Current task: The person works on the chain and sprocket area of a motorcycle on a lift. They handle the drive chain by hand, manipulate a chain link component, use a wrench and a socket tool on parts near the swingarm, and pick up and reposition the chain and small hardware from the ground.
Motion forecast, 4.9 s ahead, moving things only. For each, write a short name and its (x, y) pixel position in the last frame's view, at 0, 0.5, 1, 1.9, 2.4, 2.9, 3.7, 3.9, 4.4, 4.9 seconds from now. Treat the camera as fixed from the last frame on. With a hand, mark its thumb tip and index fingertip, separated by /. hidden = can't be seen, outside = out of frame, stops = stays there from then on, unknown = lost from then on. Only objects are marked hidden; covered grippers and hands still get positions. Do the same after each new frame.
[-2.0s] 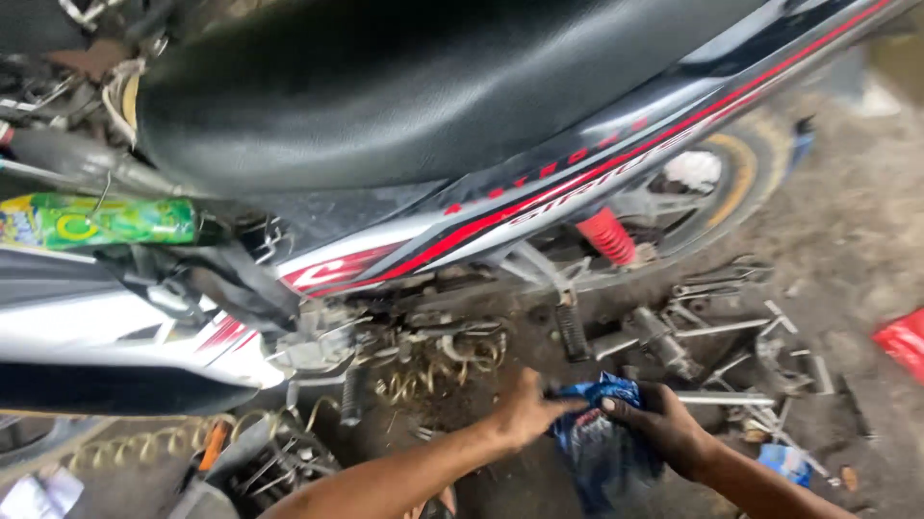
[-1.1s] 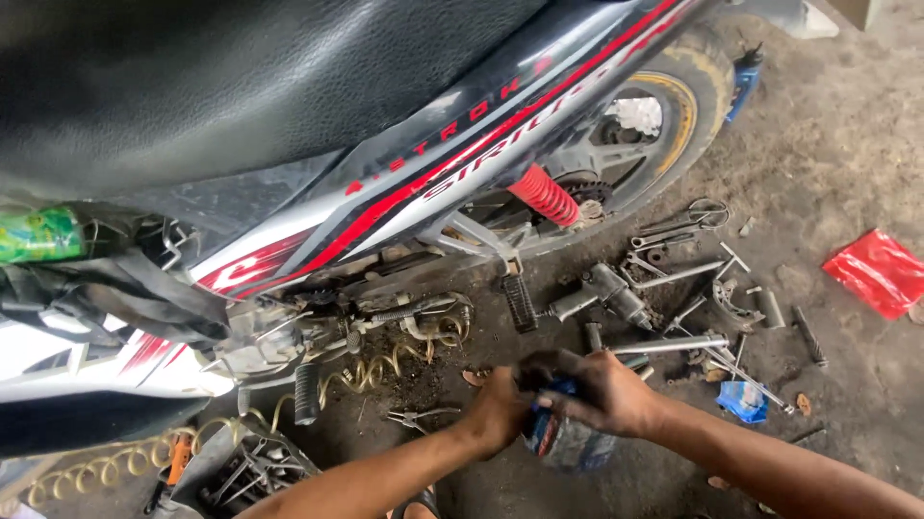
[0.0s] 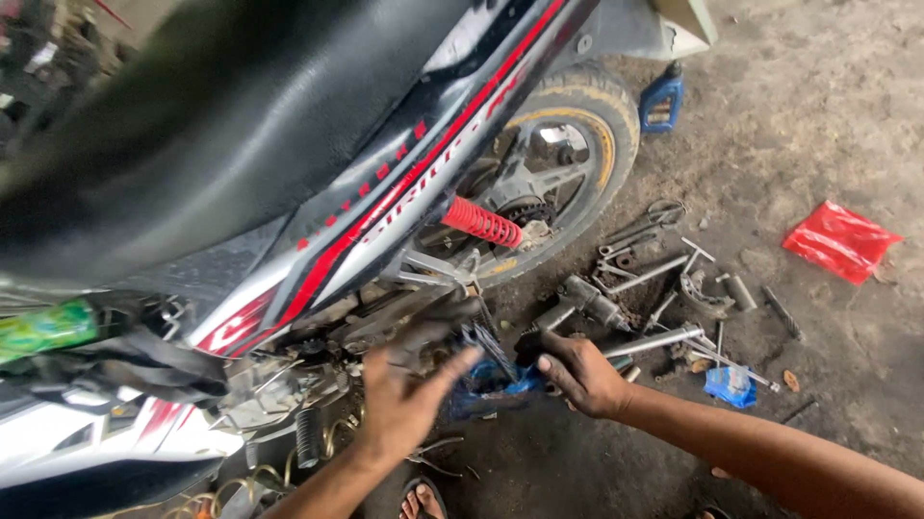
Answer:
blue plastic chain packet: (498, 386) (498, 398) (493, 396) (476, 353) (482, 344) stops
black drive chain: (484, 343) (423, 296) (415, 320) (498, 414) (483, 431) (474, 409) (462, 414) (466, 420) (470, 423) (474, 424)
left hand: (478, 352)/(472, 327) (356, 253)/(339, 232) (267, 221)/(302, 196) (483, 386)/(481, 364) (429, 359)/(436, 352) (427, 354)/(439, 377) (443, 364)/(443, 392) (444, 366)/(435, 402) (451, 366)/(446, 394) (449, 368)/(445, 380)
right hand: (538, 354)/(530, 344) (494, 391)/(485, 343) (480, 413)/(455, 391) (499, 425)/(484, 374) (592, 345)/(582, 340) (598, 401)/(592, 392) (512, 401)/(517, 408) (517, 397)/(517, 413) (515, 379)/(520, 399) (514, 394)/(530, 401)

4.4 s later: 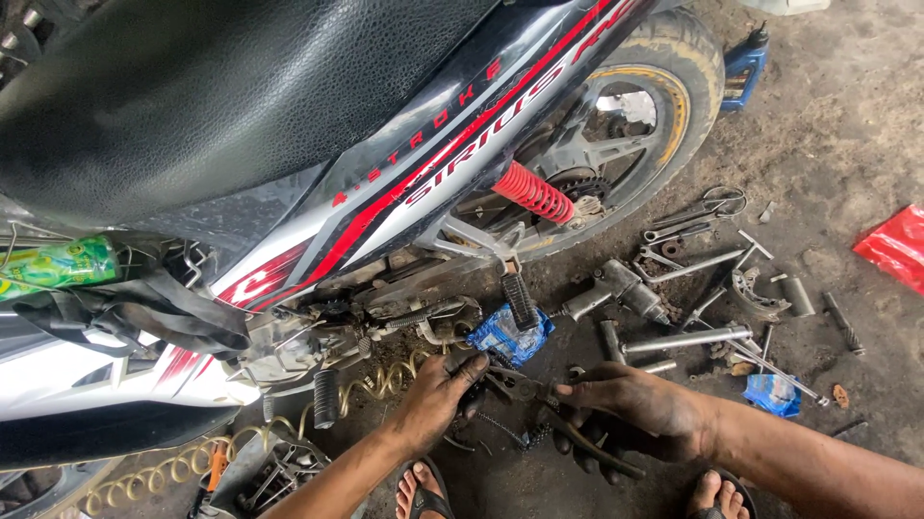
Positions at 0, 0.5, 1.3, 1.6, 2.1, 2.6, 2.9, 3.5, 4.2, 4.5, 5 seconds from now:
large pliers with dark handles: (552, 411) (554, 406) (552, 405) (554, 407) (554, 408) (556, 411) (585, 408) (632, 404) stops
left hand: (487, 359)/(477, 387) (483, 360)/(475, 370) (478, 354)/(475, 385) (478, 354)/(468, 386) (482, 355)/(479, 380) (487, 363)/(479, 376) (467, 352)/(452, 367) (482, 377)/(487, 377) (487, 380)/(494, 369) (482, 377)/(497, 378) (505, 388)/(518, 391)
right hand: (558, 382)/(558, 402) (554, 397)/(569, 405) (564, 391)/(568, 389) (558, 388)/(566, 392) (558, 387)/(559, 391) (547, 402)/(565, 414) (562, 411)/(550, 380) (538, 409)/(533, 398) (523, 398)/(516, 380) (526, 389)/(511, 365) (517, 391)/(507, 389)

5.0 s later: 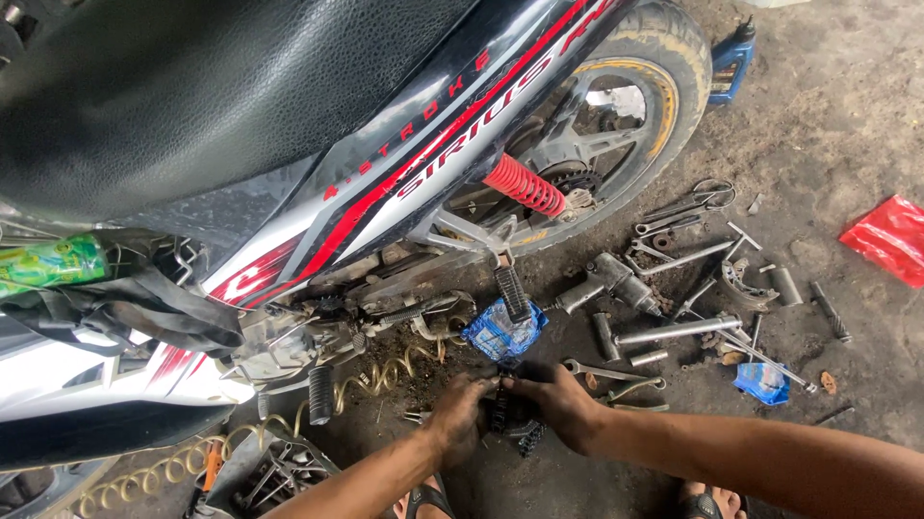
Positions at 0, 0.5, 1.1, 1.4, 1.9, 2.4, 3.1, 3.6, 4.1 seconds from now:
black drive chain: (505, 412) (508, 416) (508, 411) (503, 410) (517, 406) (518, 403) (451, 388) (453, 400) (469, 406)
large pliers with dark handles: (618, 395) (618, 395) (618, 395) (618, 395) (618, 395) (583, 389) (512, 403) (473, 357) (465, 336)
left hand: (496, 380)/(508, 384) (504, 385)/(511, 376) (496, 378)/(506, 379) (491, 382)/(499, 379) (483, 391)/(478, 377) (481, 379)/(474, 374) (441, 338)/(457, 355) (447, 347)/(461, 370) (462, 360)/(474, 363)
right hand: (507, 383)/(498, 382) (510, 386)/(507, 373) (501, 381)/(493, 377) (510, 375)/(511, 384) (545, 364)/(558, 373) (582, 395)/(581, 367) (522, 444)/(508, 407) (487, 421)/(471, 383) (470, 376)/(464, 383)

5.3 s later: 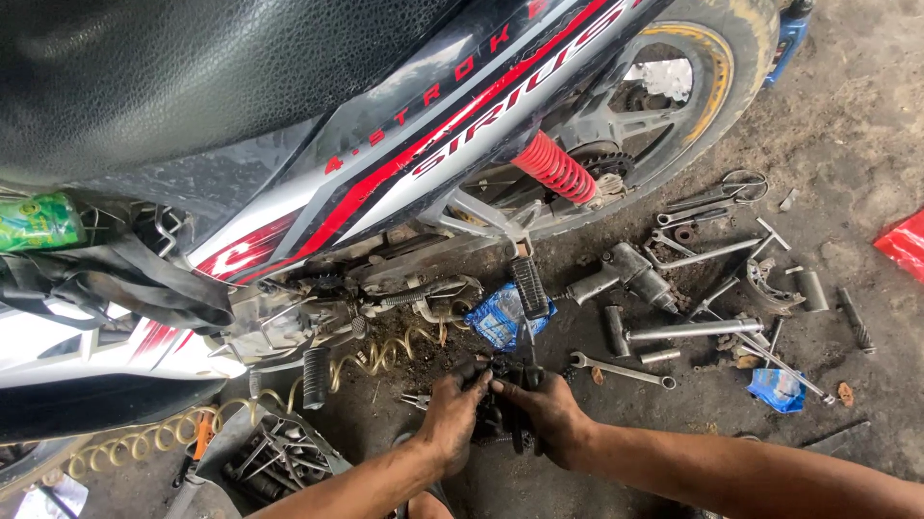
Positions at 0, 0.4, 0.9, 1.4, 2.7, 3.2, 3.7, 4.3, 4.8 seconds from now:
black drive chain: (495, 411) (493, 410) (492, 411) (518, 400) (539, 419) (627, 414) (732, 220) (672, 146) (604, 195)
large pliers with dark handles: (530, 372) (522, 370) (518, 370) (562, 351) hidden (607, 381) stops
left hand: (490, 376)/(499, 377) (486, 377)/(495, 384) (486, 375)/(495, 382) (473, 364)/(481, 361) (468, 350)/(475, 361) (364, 258)/(423, 257) (518, 413)/(521, 390) (466, 270)/(455, 275) (470, 222)/(467, 232)
right hand: (495, 383)/(497, 398) (497, 386)/(492, 394) (496, 387)/(493, 397) (547, 373)/(557, 373) (563, 384)/(557, 364) (626, 397)/(596, 334) (707, 211)/(704, 184) (654, 128)/(642, 100) (551, 133)/(544, 81)

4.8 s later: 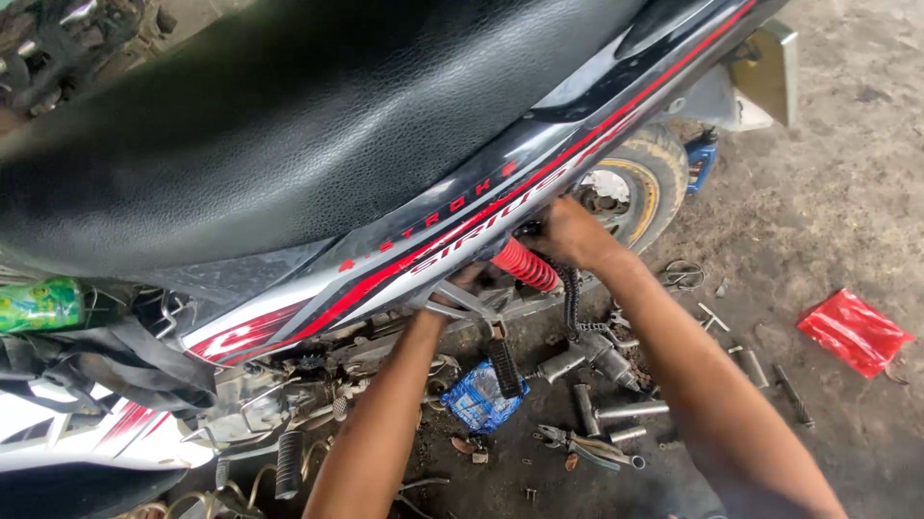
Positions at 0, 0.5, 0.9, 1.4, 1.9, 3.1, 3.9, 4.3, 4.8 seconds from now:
black drive chain: (566, 281) (566, 253) (606, 247) (411, 327) (390, 336) (388, 332) (381, 341) (374, 335) (353, 364)
left hand: (449, 301)/(446, 309) (443, 297)/(445, 306) (390, 331)/(393, 352) (214, 405)/(216, 403) (152, 422)/(152, 428) (122, 436)/(125, 432) (41, 498)/(67, 457) (33, 453)/(41, 449) (86, 391)/(96, 387)
right hand: (519, 241)/(510, 200) (605, 261)/(601, 239) (684, 236)/(683, 216) (572, 259)/(578, 229) (577, 253)/(585, 233) (601, 244)/(596, 232) (579, 262)/(576, 261) (566, 309)/(561, 294) (334, 372)/(326, 388)

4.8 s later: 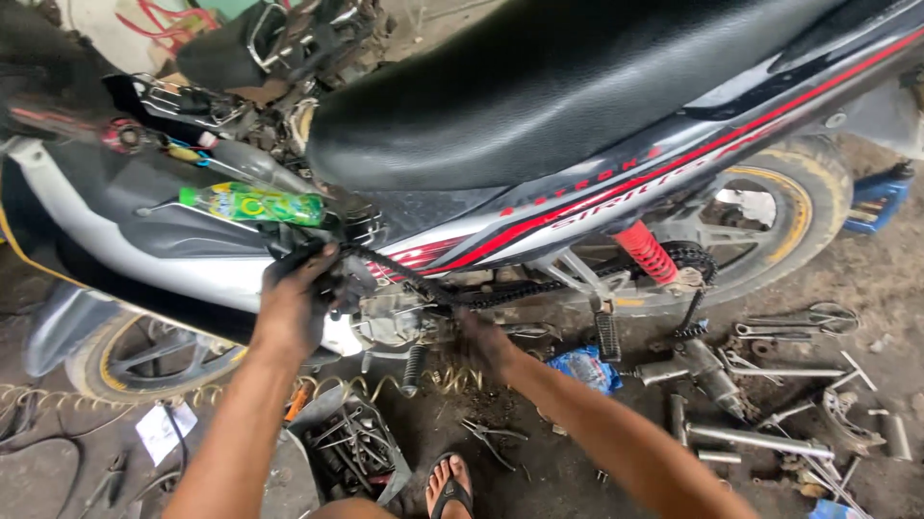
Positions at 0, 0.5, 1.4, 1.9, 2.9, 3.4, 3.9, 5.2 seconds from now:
black drive chain: (484, 300) (483, 292) (494, 289) (490, 286) (491, 285) stops
left hand: (332, 250)/(333, 252) (412, 300)/(411, 301) (442, 311)/(453, 294) (435, 308)/(445, 292) (441, 310)/(448, 282) (452, 319)/(445, 279) (441, 298)/(441, 270) (436, 299)/(439, 279)
right hand: (458, 310)/(446, 323) (567, 274)/(563, 263) (576, 280)/(567, 271) (578, 281)/(571, 261) (577, 287)/(559, 263) (572, 281)/(558, 268) (566, 277)/(550, 269) (514, 311)/(501, 313)

